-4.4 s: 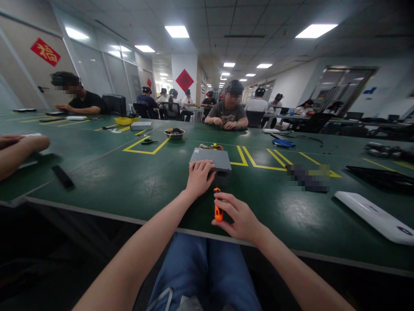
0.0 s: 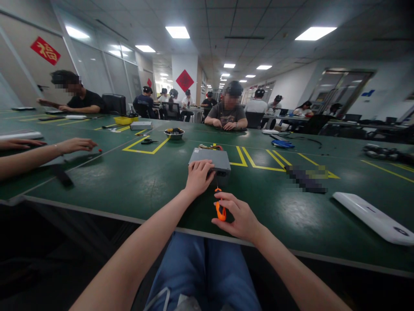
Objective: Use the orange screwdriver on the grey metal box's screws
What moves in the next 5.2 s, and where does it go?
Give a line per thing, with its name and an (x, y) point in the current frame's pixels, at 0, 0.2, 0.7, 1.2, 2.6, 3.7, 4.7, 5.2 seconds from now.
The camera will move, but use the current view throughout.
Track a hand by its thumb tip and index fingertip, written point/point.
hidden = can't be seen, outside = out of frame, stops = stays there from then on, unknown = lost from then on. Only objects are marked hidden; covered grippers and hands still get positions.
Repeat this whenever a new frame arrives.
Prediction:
orange screwdriver: (220, 201) (218, 202) (236, 201) stops
right hand: (214, 222)/(217, 206) (213, 223)/(210, 205) (233, 214)/(229, 203) (232, 211)/(229, 201) (226, 216)/(228, 205) (234, 216)/(233, 205) (229, 217)/(232, 204) (228, 217)/(231, 206)

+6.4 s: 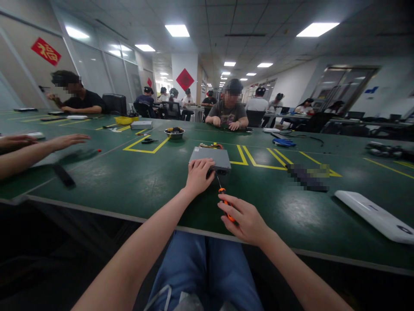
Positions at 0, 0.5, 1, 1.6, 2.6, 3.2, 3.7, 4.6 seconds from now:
orange screwdriver: (226, 200) (225, 199) (225, 199) (218, 198) stops
right hand: (226, 217)/(219, 208) (224, 216)/(218, 207) (224, 215)/(218, 206) (214, 216)/(213, 202) (217, 219)/(214, 202) (216, 217)/(211, 203) (215, 217)/(213, 203) (215, 217)/(214, 203)

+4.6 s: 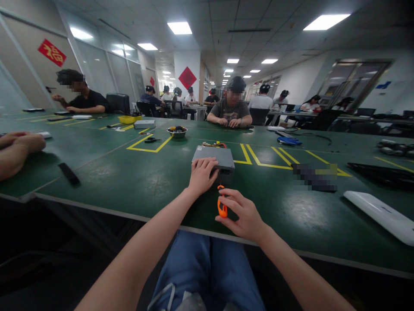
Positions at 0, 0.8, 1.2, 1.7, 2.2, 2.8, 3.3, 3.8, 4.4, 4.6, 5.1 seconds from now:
orange screwdriver: (222, 199) (222, 199) (222, 199) (239, 199) (245, 196) (242, 196) (239, 198) (235, 198) (236, 200) (232, 199) (230, 198)
right hand: (219, 217)/(218, 202) (219, 218)/(216, 201) (219, 220)/(217, 200) (238, 210)/(234, 197) (246, 205)/(239, 196) (240, 211)/(235, 197) (237, 215)/(233, 200) (233, 217)/(231, 202) (232, 216)/(233, 203) (230, 217)/(227, 203) (229, 214)/(223, 204)

